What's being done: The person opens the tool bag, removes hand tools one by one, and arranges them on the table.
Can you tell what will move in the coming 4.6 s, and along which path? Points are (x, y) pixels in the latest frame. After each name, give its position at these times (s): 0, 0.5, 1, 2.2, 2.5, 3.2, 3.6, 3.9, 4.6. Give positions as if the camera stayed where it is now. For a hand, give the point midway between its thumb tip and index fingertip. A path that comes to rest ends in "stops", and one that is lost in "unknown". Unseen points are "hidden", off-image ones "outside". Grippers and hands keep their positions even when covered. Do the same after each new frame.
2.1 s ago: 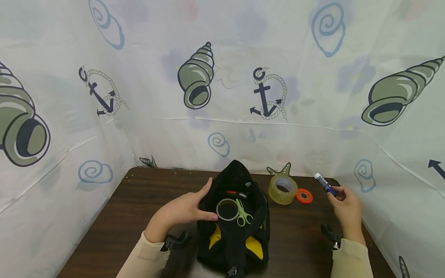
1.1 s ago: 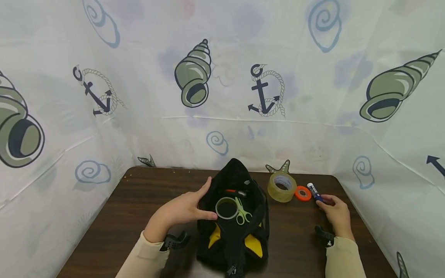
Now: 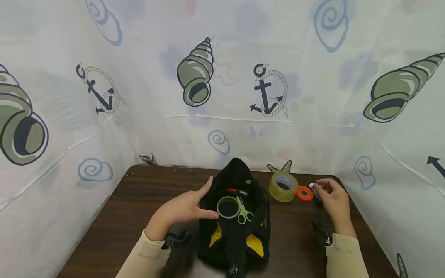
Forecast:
white tape roll with yellow core: (228, 207) (228, 207) (228, 207) (228, 207) (226, 207) (225, 208) (226, 208) (225, 203) (226, 197)
right hand: (309, 183) (297, 183) (276, 193) (214, 194) (217, 193) (220, 207) (222, 208) (220, 204) (220, 196)

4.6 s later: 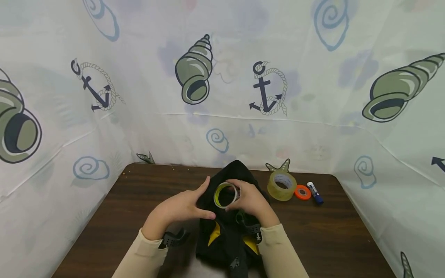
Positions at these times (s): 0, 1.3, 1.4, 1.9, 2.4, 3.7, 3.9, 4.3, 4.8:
white tape roll with yellow core: (226, 195) (246, 191) (249, 191) (282, 186) (291, 203) (287, 212) (288, 212) (288, 211) (283, 213)
right hand: (220, 194) (243, 191) (248, 191) (278, 187) (288, 202) (285, 212) (285, 212) (284, 212) (288, 208)

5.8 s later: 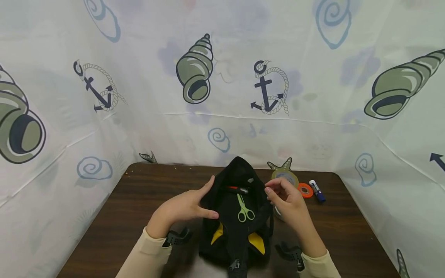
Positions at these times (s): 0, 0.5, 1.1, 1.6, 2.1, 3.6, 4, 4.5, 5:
light green scissors: (244, 209) (244, 209) (244, 209) (236, 210) (229, 211) (230, 206) (235, 198) (240, 195) (251, 195)
right hand: (260, 188) (239, 185) (222, 187) (226, 203) (225, 207) (225, 210) (224, 193) (233, 194) (245, 195)

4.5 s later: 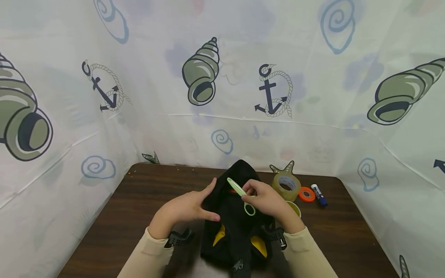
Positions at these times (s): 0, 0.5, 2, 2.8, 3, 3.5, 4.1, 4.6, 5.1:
light green scissors: (244, 196) (255, 196) (311, 219) (308, 222) stops
right hand: (237, 196) (249, 196) (306, 218) (302, 220) (301, 220) (305, 216) (271, 202) (242, 199) (225, 193)

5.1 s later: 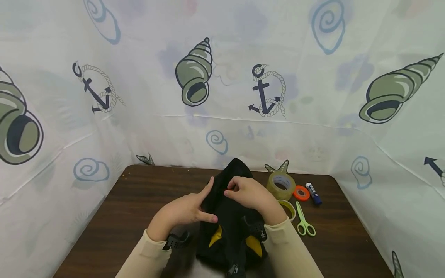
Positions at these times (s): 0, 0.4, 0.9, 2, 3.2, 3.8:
orange and black utility knife: (234, 192) (234, 192) (231, 192) (229, 199) (267, 188) (315, 198)
right hand: (220, 193) (222, 195) (225, 199) (224, 204) (257, 186) (302, 198)

